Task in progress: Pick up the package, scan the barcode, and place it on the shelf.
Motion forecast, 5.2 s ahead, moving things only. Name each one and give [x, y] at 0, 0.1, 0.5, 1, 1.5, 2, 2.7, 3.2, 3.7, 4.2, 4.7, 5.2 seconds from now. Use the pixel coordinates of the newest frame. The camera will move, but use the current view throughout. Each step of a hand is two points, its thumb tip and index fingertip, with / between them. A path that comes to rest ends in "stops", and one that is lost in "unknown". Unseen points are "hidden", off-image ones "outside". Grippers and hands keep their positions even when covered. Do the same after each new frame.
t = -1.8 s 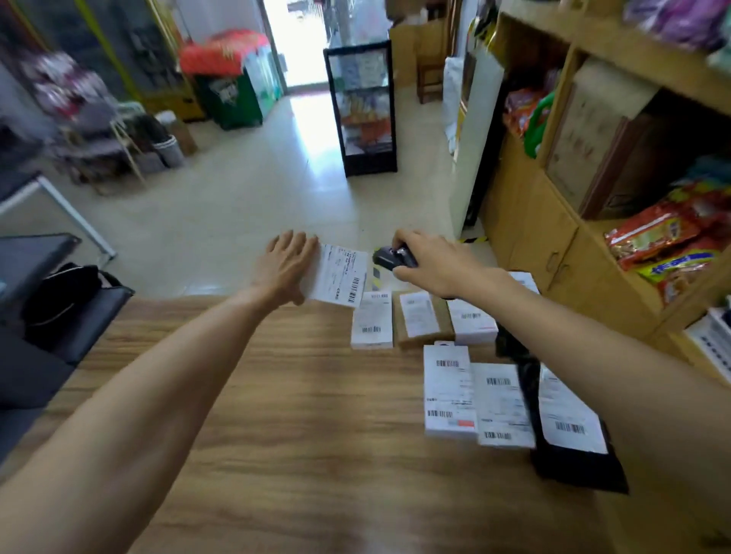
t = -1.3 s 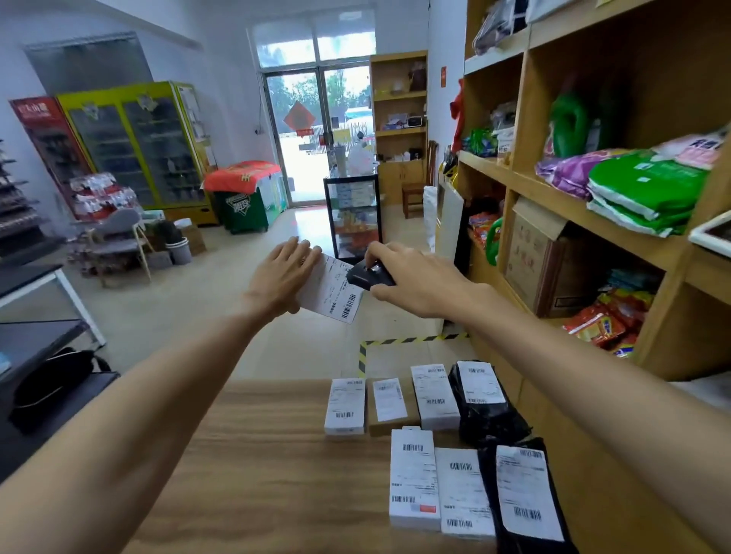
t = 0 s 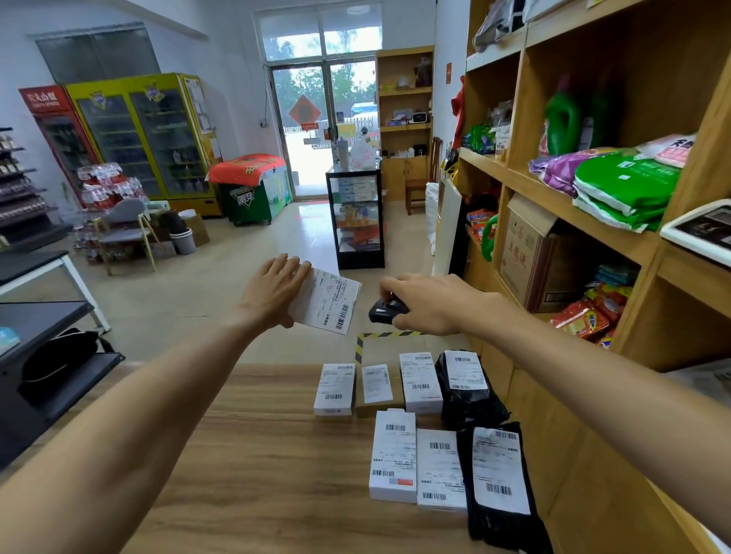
black handheld barcode scanner: [387, 310] [382, 314] [324, 340] outside hidden hidden hidden hidden outside outside outside outside
flat white box with shipping label: [324, 300] [321, 303] [277, 357] outside hidden hidden hidden hidden outside outside outside outside
left hand: [293, 323]/[305, 260] [289, 325]/[300, 263] [246, 392]/[253, 324] outside unknown
right hand: [392, 316]/[388, 297] [387, 322]/[383, 301] [326, 350]/[326, 329] outside unknown

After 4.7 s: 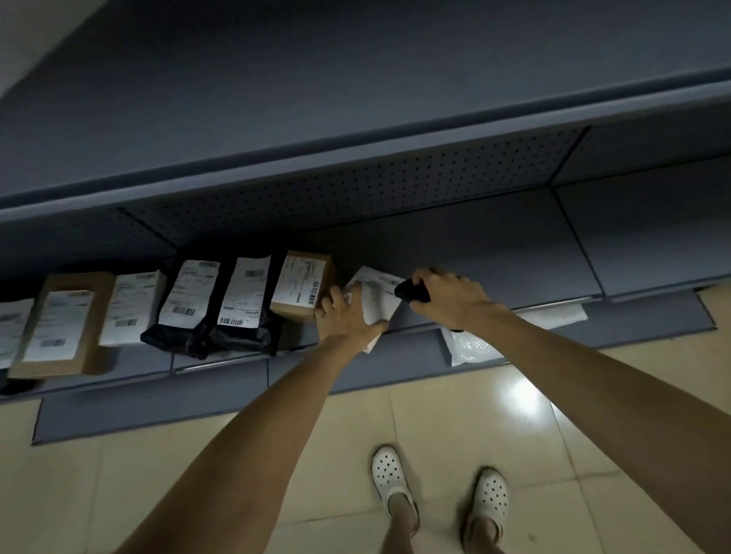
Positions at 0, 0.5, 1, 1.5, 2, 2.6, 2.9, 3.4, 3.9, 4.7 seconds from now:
black handheld barcode scanner: [411, 291] [410, 282] [529, 292] outside hidden hidden hidden hidden outside outside
flat white box with shipping label: [372, 299] [357, 267] [349, 273] [349, 273] hidden hidden hidden hidden hidden hidden
left hand: [387, 324]/[356, 283] [380, 283]/[358, 258] [452, 285]/[452, 247] outside unknown
right hand: [412, 303]/[417, 283] [410, 293]/[418, 273] [528, 307]/[541, 284] outside unknown

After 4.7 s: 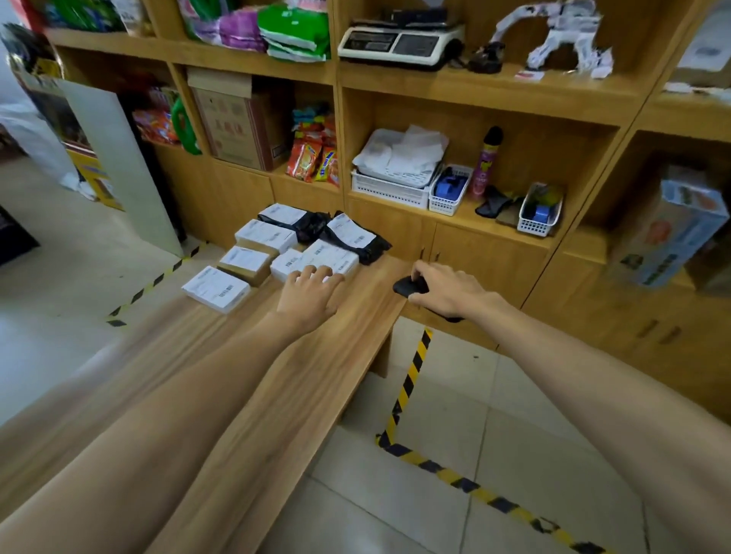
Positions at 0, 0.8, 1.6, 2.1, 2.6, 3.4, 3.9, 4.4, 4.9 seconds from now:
black handheld barcode scanner: [409, 286] [318, 235] [247, 241] [247, 240] [249, 168] [270, 129] [268, 138] [245, 237] outside
white box with barcode label: [216, 288] [216, 288] [213, 288] [210, 301] [199, 216] [204, 165] [207, 185] [207, 319] outside
left hand: [336, 303]/[339, 275] [274, 275]/[265, 258] [248, 271]/[206, 273] [243, 302]/[194, 284] [227, 244]/[196, 192] [232, 203]/[210, 138] [237, 217]/[208, 156] [270, 319]/[202, 296] outside
right hand: [409, 294]/[415, 278] [322, 238]/[312, 225] [252, 243]/[248, 235] [254, 240]/[247, 235] [257, 169]/[245, 164] [278, 131]/[265, 125] [278, 141]/[260, 131] [255, 237]/[236, 234] [335, 542]/outside

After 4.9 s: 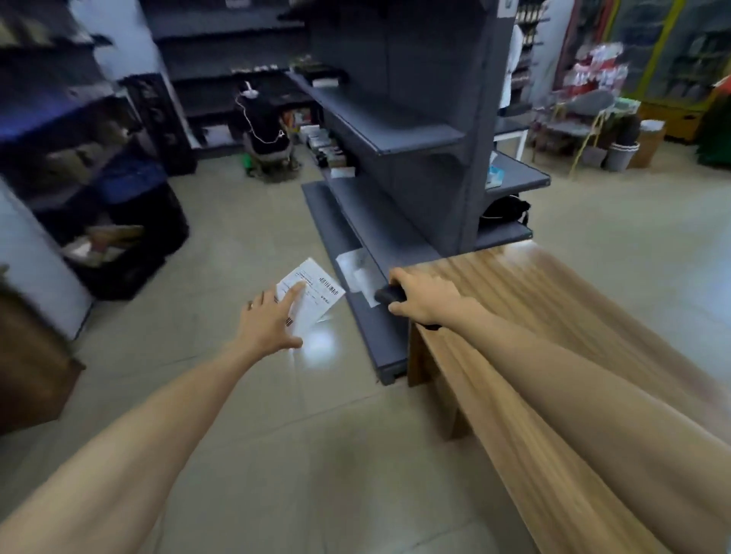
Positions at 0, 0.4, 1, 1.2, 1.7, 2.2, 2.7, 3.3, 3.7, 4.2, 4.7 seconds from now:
black handheld barcode scanner: [389, 295] [219, 255] [267, 180] [266, 168] [248, 144] [251, 92] [292, 64] [329, 77] [328, 78] [318, 81] [260, 105]
white box with barcode label: [307, 295] [148, 269] [207, 196] [216, 189] [214, 150] [232, 93] [277, 63] [314, 75] [314, 75] [313, 77] hidden
left hand: [303, 341]/[299, 280] [158, 312]/[134, 263] [211, 223]/[200, 192] [222, 210]/[209, 184] [216, 168]/[209, 147] [234, 113]/[230, 90] [280, 80]/[279, 62] [323, 84]/[327, 77] [325, 84]/[331, 78] [321, 83]/[328, 77] [277, 102]/[284, 96]
right hand: [391, 305]/[397, 286] [222, 263]/[228, 248] [268, 184]/[271, 175] [268, 171]/[270, 164] [248, 146]/[251, 140] [251, 95]/[253, 89] [291, 65]/[295, 61] [326, 78]/[333, 74] [324, 79]/[332, 75] [314, 84]/[322, 78] [256, 107]/[261, 103]

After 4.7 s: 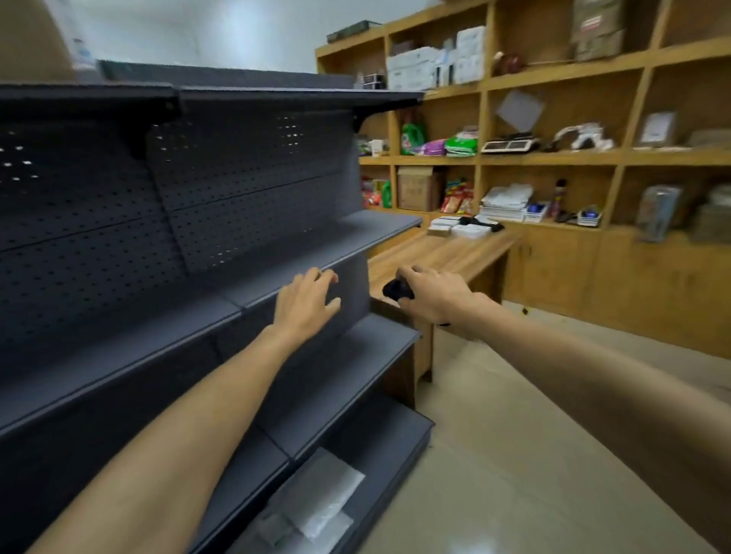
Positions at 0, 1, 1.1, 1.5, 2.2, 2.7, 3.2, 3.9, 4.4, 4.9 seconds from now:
black handheld barcode scanner: [396, 289] [653, 292] [639, 271] [614, 255] [576, 214] [526, 194] [499, 204] [478, 212] [479, 209] [471, 178]
white box with red-marked label: [466, 231] [466, 231] [466, 231] [466, 231] [466, 231] [466, 231] [466, 231] [478, 235] [476, 232] [452, 195]
left hand: [338, 298]/[333, 279] [601, 293]/[603, 282] [589, 277]/[590, 267] [586, 263]/[590, 254] [541, 224]/[540, 218] [500, 209]/[497, 204] [479, 227]/[476, 218] [470, 233]/[471, 223] [471, 232]/[464, 222] [452, 196]/[446, 182]
right hand: [398, 299]/[401, 277] [654, 295]/[657, 288] [640, 273]/[643, 268] [616, 258]/[616, 254] [577, 215]/[577, 214] [528, 195]/[527, 193] [500, 204]/[499, 204] [480, 211]/[476, 212] [481, 208]/[476, 209] [474, 178]/[468, 177]

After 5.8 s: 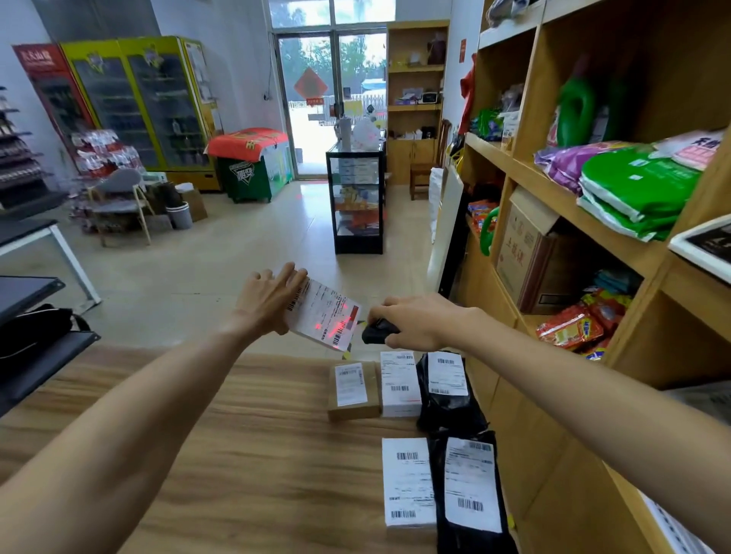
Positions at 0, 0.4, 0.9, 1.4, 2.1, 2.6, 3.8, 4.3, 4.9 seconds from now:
black handheld barcode scanner: [378, 331] [371, 339] [288, 377] outside outside outside outside outside outside
white box with red-marked label: [322, 314] [306, 327] [193, 412] outside hidden hidden outside outside outside
left hand: [277, 333]/[295, 274] [264, 358]/[277, 291] [166, 473]/[135, 418] outside unknown
right hand: [384, 335]/[371, 316] [380, 345]/[363, 329] [291, 385]/[287, 368] outside outside outside outside outside outside

